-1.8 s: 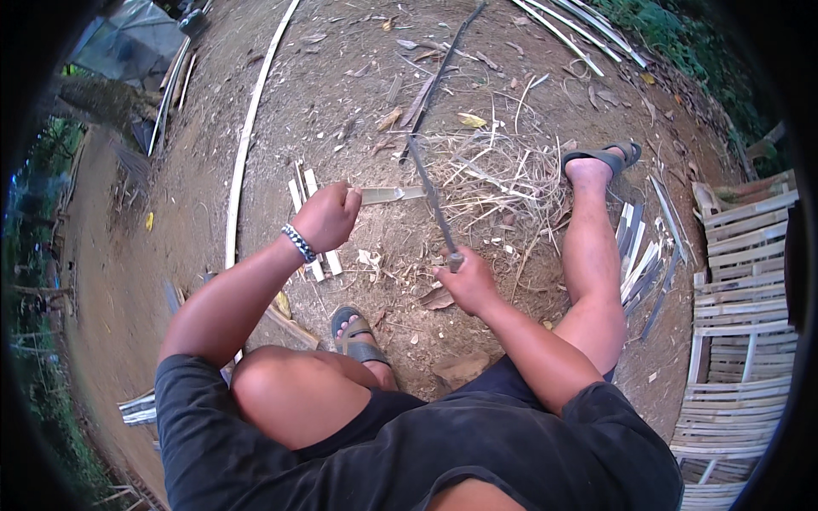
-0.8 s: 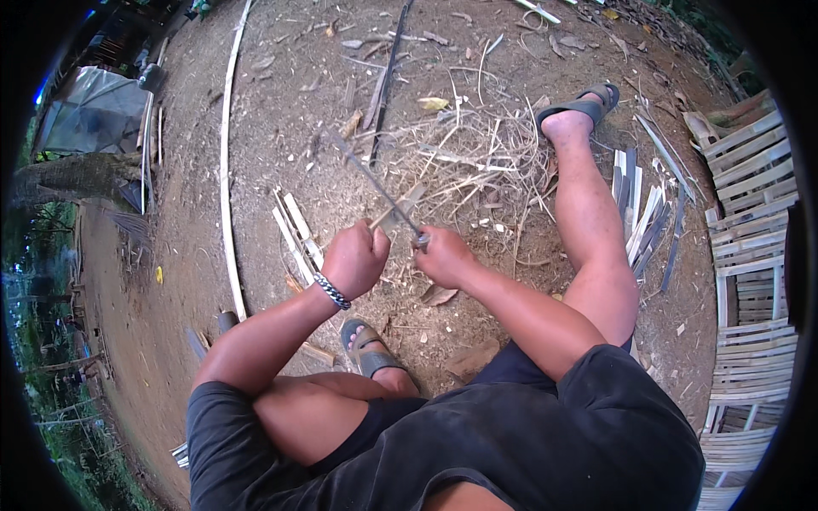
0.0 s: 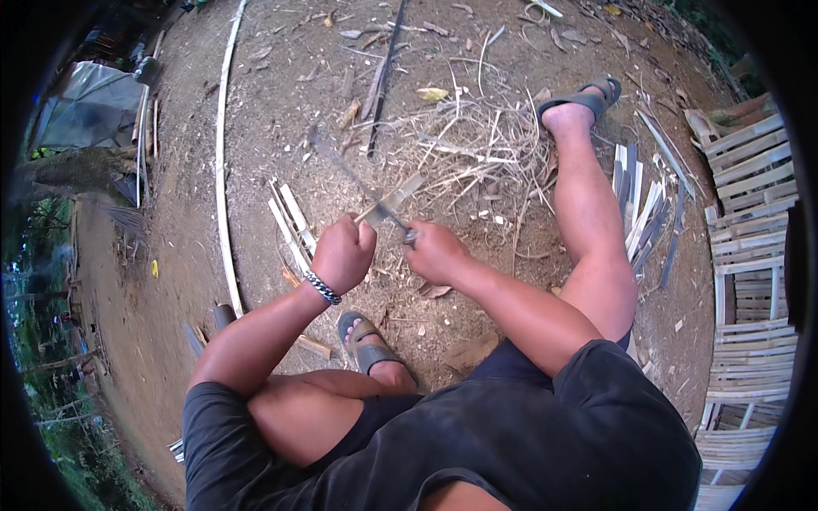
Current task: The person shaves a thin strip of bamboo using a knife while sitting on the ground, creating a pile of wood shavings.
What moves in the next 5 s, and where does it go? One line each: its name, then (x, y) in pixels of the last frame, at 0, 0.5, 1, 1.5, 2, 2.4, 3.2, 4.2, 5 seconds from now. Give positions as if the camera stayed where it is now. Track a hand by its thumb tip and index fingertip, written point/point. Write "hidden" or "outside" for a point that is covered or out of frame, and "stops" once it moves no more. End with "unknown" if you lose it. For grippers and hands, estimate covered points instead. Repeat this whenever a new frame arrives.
long knife (machete): (367, 190) (384, 193) (434, 198) (439, 207) (334, 222) (384, 219) (419, 210) (455, 210) (451, 201)
left hand: (365, 224)/(358, 234) (358, 214)/(354, 226) (364, 215)/(360, 225) (360, 217)/(359, 231) (346, 228)/(350, 249) (359, 237)/(367, 261) (362, 218)/(372, 239) (345, 199)/(348, 217) (355, 226)/(353, 233)
right hand: (414, 248)/(408, 236) (423, 237)/(418, 225) (462, 235)/(459, 227) (466, 246)/(469, 249) (402, 264)/(396, 248) (422, 260)/(415, 247) (447, 259)/(443, 243) (472, 259)/(476, 257) (467, 241)/(469, 237)

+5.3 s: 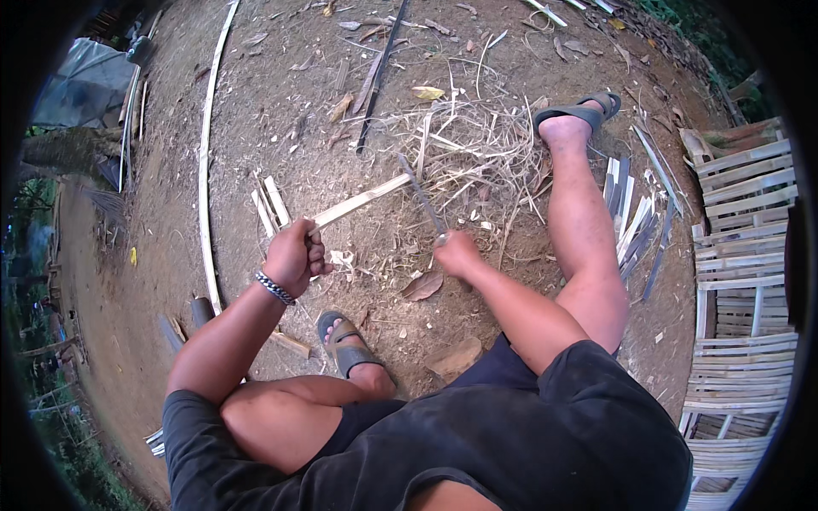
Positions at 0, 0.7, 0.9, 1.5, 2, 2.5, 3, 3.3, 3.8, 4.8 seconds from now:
long knife (machete): (424, 202) (428, 197) (421, 207) (393, 198) (349, 216) (352, 210) (429, 195) (431, 189) (404, 187) (354, 184)
left hand: (312, 224)/(314, 238) (333, 223)/(337, 235) (325, 225)/(330, 237) (327, 236)/(312, 240) (330, 247)/(316, 251) (341, 246)/(324, 251) (329, 231)/(315, 235) (314, 217)/(308, 235) (320, 220)/(319, 198) (328, 225)/(316, 232)
right hand: (436, 253)/(436, 249) (442, 247)/(444, 238) (439, 244)/(444, 241) (417, 249)/(418, 240) (393, 266)/(391, 251) (407, 257)/(395, 241) (452, 236)/(453, 231) (452, 235)/(457, 234) (420, 241)/(425, 238) (395, 243)/(391, 225)

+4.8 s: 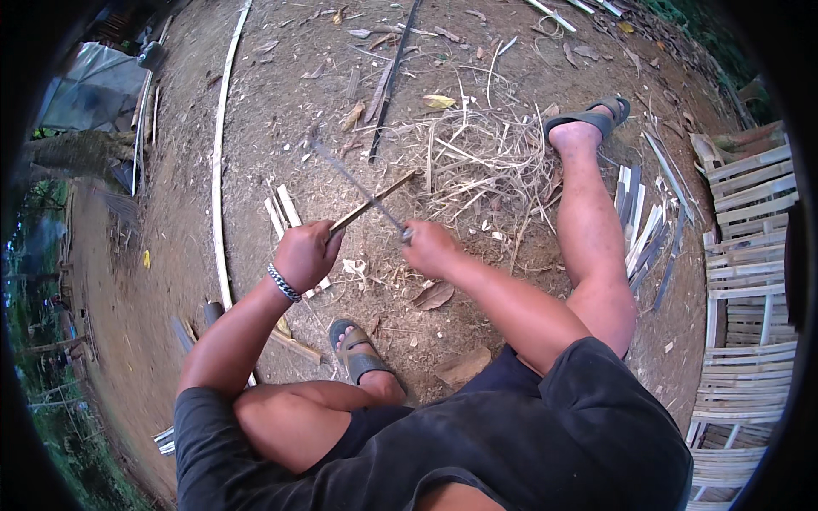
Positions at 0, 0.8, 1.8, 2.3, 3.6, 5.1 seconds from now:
long knife (machete): (367, 193) (437, 195) (423, 206) (430, 207) (389, 156) (394, 211)
bamboo strip with dark back: (369, 204) (366, 193) (367, 209) (362, 201) (364, 214) (376, 224)
left hand: (340, 234)/(329, 241) (328, 218)/(318, 224) (334, 244)/(331, 235) (325, 227)/(316, 234) (360, 236)/(352, 213) (339, 244)/(335, 256)
right hand: (407, 252)/(404, 234) (455, 240)/(458, 238) (444, 248)/(439, 237) (453, 243)/(455, 238) (404, 245)/(406, 227) (434, 257)/(427, 244)

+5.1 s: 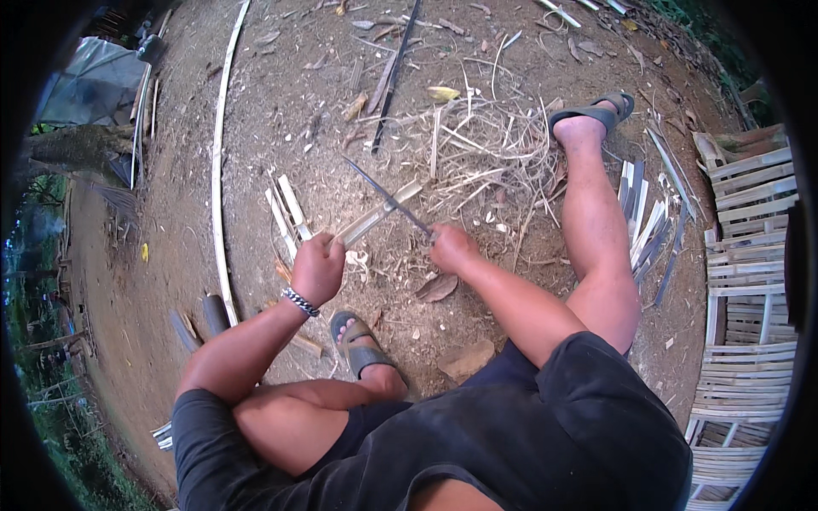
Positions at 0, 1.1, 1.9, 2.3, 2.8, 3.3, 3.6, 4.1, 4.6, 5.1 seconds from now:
long knife (machete): (394, 203) (339, 247) (400, 219) (432, 200) (435, 201) (423, 185) (397, 203) (363, 218) (435, 194) (412, 215)
bamboo strip with dark back: (376, 216) (371, 219) (369, 214) (371, 210) (355, 209) (358, 214) (369, 215) (373, 218) (376, 213) (366, 216)
left hand: (339, 237)/(335, 249) (328, 247)/(336, 263) (333, 244)/(338, 258) (328, 235)/(333, 248) (326, 231)/(320, 243) (326, 238)/(316, 248) (331, 245)/(318, 253) (339, 258)/(327, 262) (332, 251)/(320, 256) (332, 247)/(320, 256)
right hand: (433, 249)/(427, 237) (406, 276)/(400, 264) (444, 249)/(435, 237) (456, 245)/(454, 237) (451, 251)/(452, 248) (438, 239)/(446, 226) (423, 248)/(424, 237) (425, 255)/(414, 238) (457, 240)/(454, 229) (433, 249)/(430, 238)

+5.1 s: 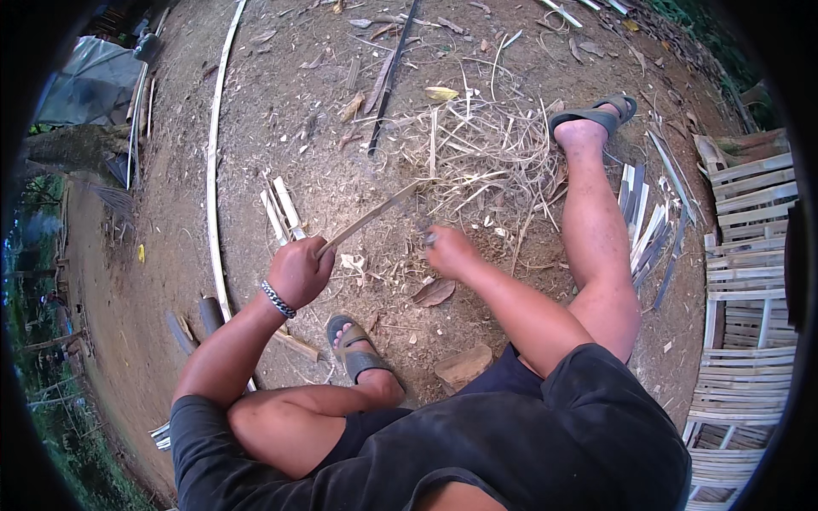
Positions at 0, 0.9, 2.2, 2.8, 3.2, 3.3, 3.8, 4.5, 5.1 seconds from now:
long knife (machete): (415, 217) (442, 196) (364, 227) (381, 217) (372, 230) (434, 208) (436, 200) (438, 205) (428, 197)
bamboo strip with dark back: (368, 218) (365, 211) (371, 222) (380, 218) (374, 220) (381, 220) (375, 220) (366, 219) (428, 162)
left hand: (333, 250)/(320, 259) (325, 238)/(317, 248) (327, 254)/(316, 255) (324, 251)/(321, 250) (321, 253)/(316, 253) (327, 256)/(321, 256) (324, 252)/(316, 254) (324, 248)/(315, 248) (332, 204)/(334, 216)
right hand: (436, 252)/(433, 241) (459, 244)/(465, 241) (434, 264)/(427, 256) (440, 259)/(430, 241) (439, 265)/(431, 250) (462, 258)/(454, 245) (467, 252)/(467, 244) (471, 247)/(470, 237) (446, 255)/(450, 254)

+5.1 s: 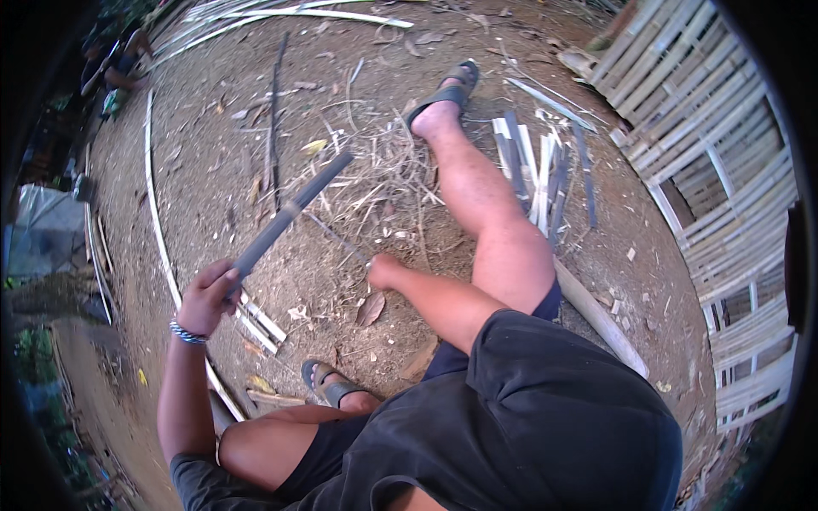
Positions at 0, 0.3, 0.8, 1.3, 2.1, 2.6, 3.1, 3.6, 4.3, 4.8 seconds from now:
long knife (machete): (337, 238) (332, 237) (350, 240) (370, 244) (336, 247) (263, 244) (335, 319) (304, 326) (331, 223) (339, 237)
bamboo strip with dark back: (289, 212) (478, 155) (581, 214) stops
pale bamboo strip: (254, 332) (254, 332) (254, 332) (254, 332) (227, 297) (279, 264) (301, 317) (301, 331) (272, 264) (287, 254)
left hand: (237, 269)/(244, 278) (459, 220)/(465, 222) (269, 274)/(269, 276) (266, 341)/(265, 346) (284, 342)/(284, 338) (324, 341)/(321, 332) (287, 307)/(277, 304) (248, 288)/(246, 278) (241, 269)/(244, 272) (255, 267)/(257, 288)
right hand: (373, 278)/(378, 275) (370, 279)/(371, 276) (391, 278)/(395, 273) (398, 281)/(399, 277) (357, 296)/(364, 291) (303, 312)/(309, 306) (348, 344)/(352, 332) (363, 353)/(365, 344) (363, 269)/(367, 252) (350, 286)/(359, 273)

